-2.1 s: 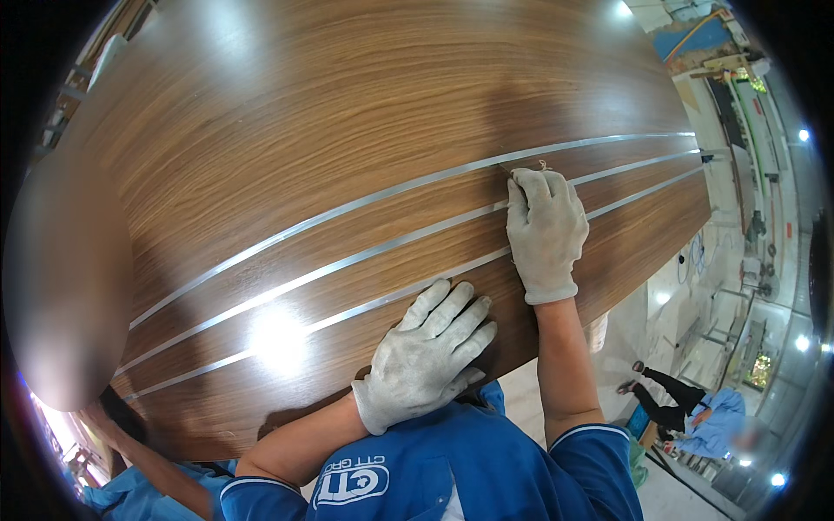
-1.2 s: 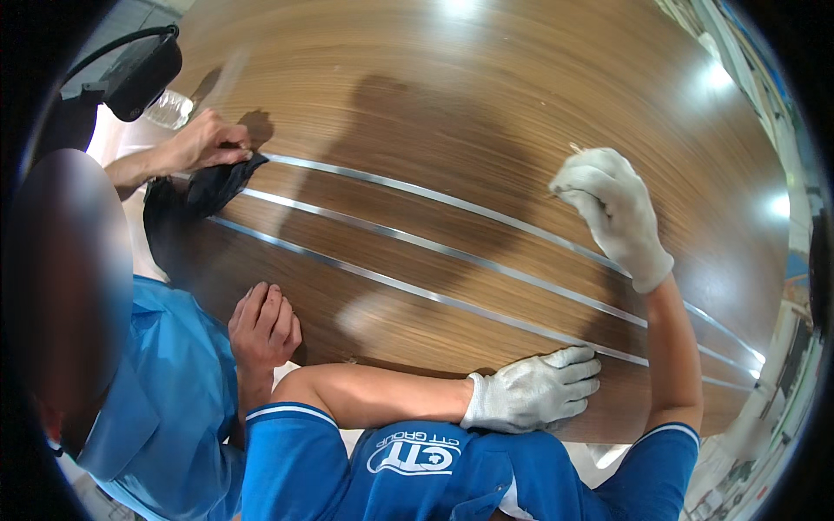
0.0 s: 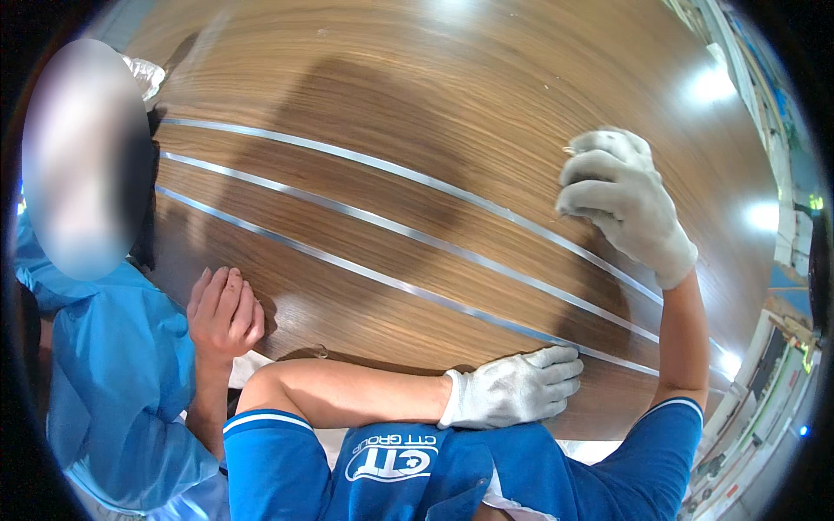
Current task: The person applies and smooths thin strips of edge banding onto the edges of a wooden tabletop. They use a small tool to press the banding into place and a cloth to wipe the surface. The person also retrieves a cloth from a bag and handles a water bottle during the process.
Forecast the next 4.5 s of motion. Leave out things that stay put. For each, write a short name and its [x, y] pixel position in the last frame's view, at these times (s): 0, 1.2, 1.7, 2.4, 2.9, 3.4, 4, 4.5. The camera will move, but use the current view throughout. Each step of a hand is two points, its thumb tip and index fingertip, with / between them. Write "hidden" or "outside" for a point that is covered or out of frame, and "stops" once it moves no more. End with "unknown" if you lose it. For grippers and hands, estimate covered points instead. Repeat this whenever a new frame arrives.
small metal blade: [562, 214] [484, 174] [487, 180] [511, 199] [514, 199] [557, 218] [512, 209] [523, 221]
left hand: [541, 411]/[549, 399] [550, 416]/[562, 393] [556, 419]/[565, 395] [554, 423]/[567, 397] [552, 423]/[562, 398] [556, 423]/[567, 397] stops
right hand: [577, 200]/[573, 197] [499, 164]/[488, 164] [512, 162]/[486, 171] [518, 172]/[512, 189] [529, 173]/[515, 190] [567, 208]/[556, 210] [527, 192]/[514, 199] [538, 201]/[529, 211]

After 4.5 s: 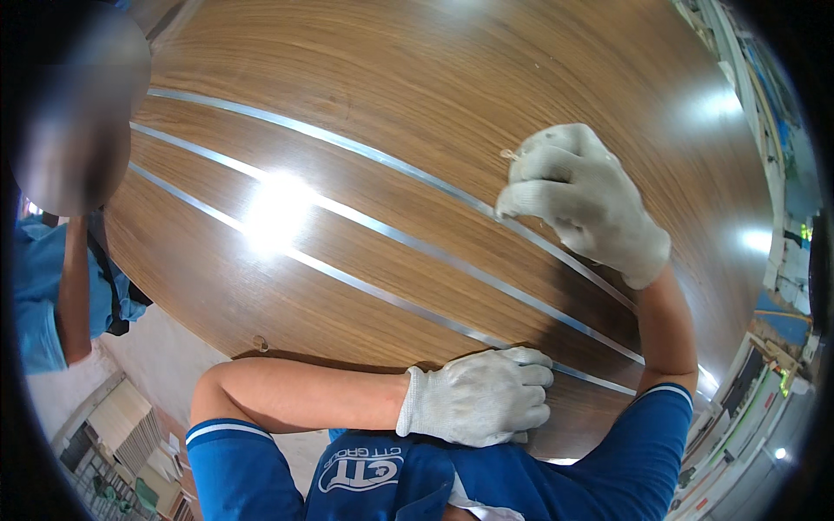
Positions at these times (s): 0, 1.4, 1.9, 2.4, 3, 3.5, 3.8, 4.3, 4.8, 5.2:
small metal blade: [502, 216] [617, 370] [583, 404] [525, 239] [262, 93] [276, 98] [280, 98] [293, 102] [328, 117] [371, 326]
left hand: [521, 442]/[539, 413] [286, 364]/[230, 286] [320, 367]/[292, 317] [366, 351]/[335, 305] [356, 367]/[322, 330] [363, 379]/[326, 335] [363, 380]/[328, 335] [364, 380]/[331, 337] [357, 377]/[328, 340] [351, 377]/[307, 331]
right hand: [521, 195]/[509, 204] [632, 366]/[632, 350] [611, 393]/[608, 379] [538, 233]/[531, 228] [265, 82]/[267, 85] [289, 73]/[274, 85] [293, 74]/[279, 85] [306, 76]/[294, 90] [343, 87]/[334, 105] [383, 328]/[368, 314]

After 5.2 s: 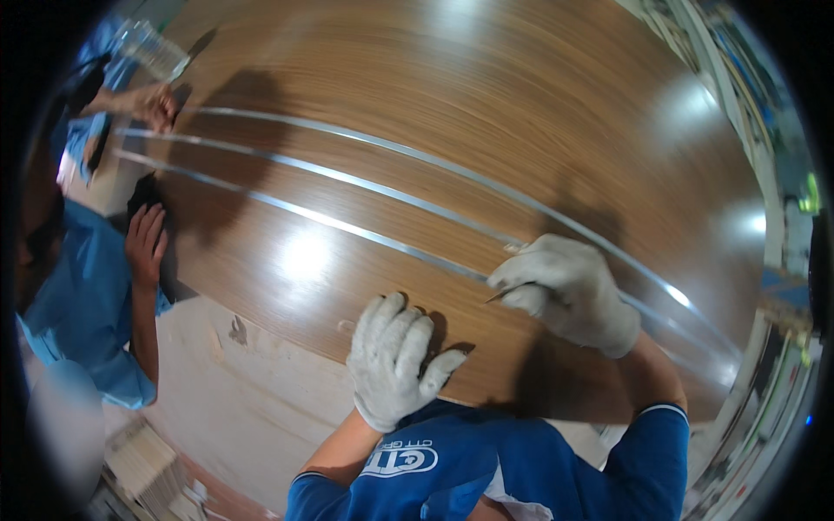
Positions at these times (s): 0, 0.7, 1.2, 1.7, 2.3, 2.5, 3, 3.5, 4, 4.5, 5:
small metal blade: [500, 294] [641, 407] [658, 429] [667, 425] [668, 416] [666, 419] [667, 411] [672, 394] [663, 346] [645, 287] [645, 288]
left hand: [465, 356]/[426, 321] [493, 272]/[488, 211] [585, 327]/[606, 289] [583, 487]/[589, 470] [642, 393]/[666, 341] [633, 341]/[644, 289] [637, 333]/[654, 295] [618, 305]/[627, 282] [646, 291]/[652, 278] [634, 230]/[632, 211] [633, 230]/[629, 213]
right hand: [508, 296]/[500, 284] [631, 394]/[639, 386] [678, 430]/[677, 421] [687, 428]/[685, 419] [688, 413]/[687, 404] [686, 416]/[684, 408] [684, 404]/[682, 398] [691, 390]/[688, 382] [701, 374]/[700, 366] [647, 285]/[647, 283] [648, 281]/[649, 285]

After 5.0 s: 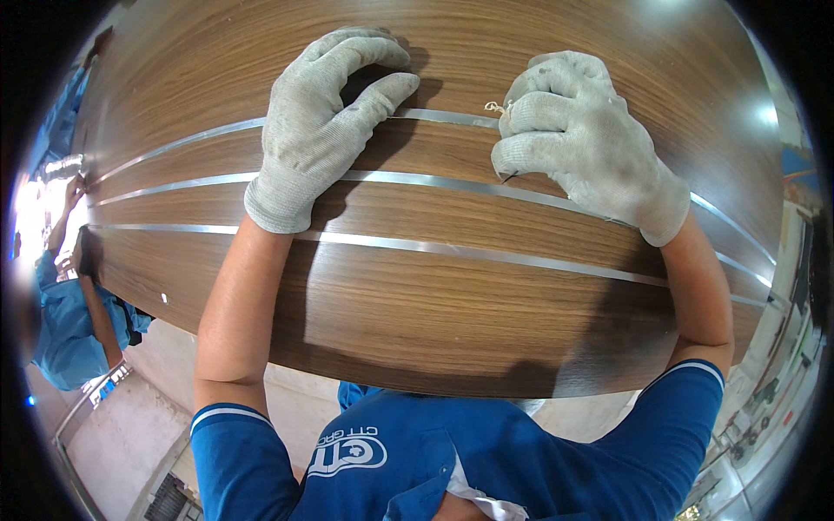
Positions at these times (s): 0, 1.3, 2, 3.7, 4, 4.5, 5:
small metal blade: [508, 176] [499, 182] [631, 185] [739, 198] [755, 208] [786, 238] [780, 285]
left hand: [409, 82]/[401, 59] [395, 88]/[388, 62] [420, 105]/[414, 74] [251, 93]/[220, 78] [426, 128]/[389, 43] [656, 208]/[670, 127] [629, 388]/[648, 351]
right hand: [516, 160]/[516, 167] [515, 165]/[506, 172] [648, 174]/[639, 170] [761, 187]/[745, 159] [783, 201]/[771, 170] unknown

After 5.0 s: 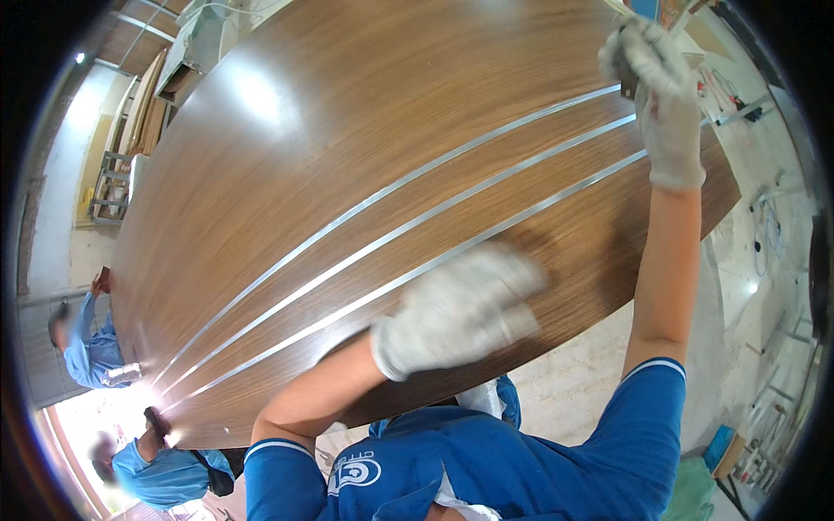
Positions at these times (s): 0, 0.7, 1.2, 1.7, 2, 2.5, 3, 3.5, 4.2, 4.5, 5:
small metal blade: [628, 78] [471, 154] [467, 159] [468, 161] [496, 133] [483, 167] [542, 214] [596, 217] [377, 309] [367, 313] [353, 319]
left hand: [528, 335]/[532, 288] [418, 197]/[419, 175] [416, 192]/[418, 172] [417, 191]/[421, 170] [425, 193]/[426, 160] [440, 194]/[428, 159] [494, 215]/[485, 208] [337, 350]/[312, 324] [227, 436]/[211, 437] [210, 391]/[190, 384] [267, 400]/[239, 351]
right hand: [633, 32]/[614, 23] [479, 152]/[476, 143] [477, 159]/[470, 150] [479, 156]/[472, 149] [503, 134]/[501, 127] [481, 173]/[481, 161] [541, 220]/[542, 200] [599, 179]/[591, 162] [364, 275]/[351, 249] [334, 296]/[324, 274] [337, 296]/[337, 277]

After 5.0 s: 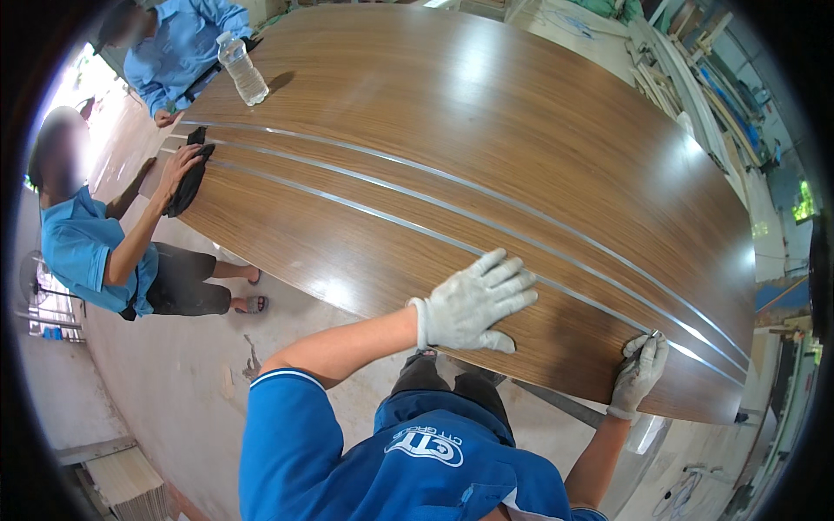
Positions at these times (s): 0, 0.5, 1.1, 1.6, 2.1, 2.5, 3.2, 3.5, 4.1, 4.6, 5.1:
small metal blade: [633, 354] [642, 350] [636, 348] [596, 482] outside outside outside outside outside [592, 516] [581, 519]
left hand: [510, 346]/[527, 283] [528, 357]/[548, 297] [335, 244]/[296, 215] [569, 397]/[584, 355] [606, 493]/[623, 479] [662, 336]/[657, 302] [686, 400]/[698, 375] [690, 426]/[707, 418] [685, 344]/[691, 306] [702, 443]/[710, 429] [725, 370]/[733, 346]
right hand: [655, 342]/[651, 330] [661, 338]/[654, 332] [659, 332]/[655, 320] [608, 480]/[610, 471] outside outside outside/[597, 520] [607, 518]/[606, 515] [602, 520]/[599, 518] [602, 513]/[601, 510] [591, 517]/[591, 514]

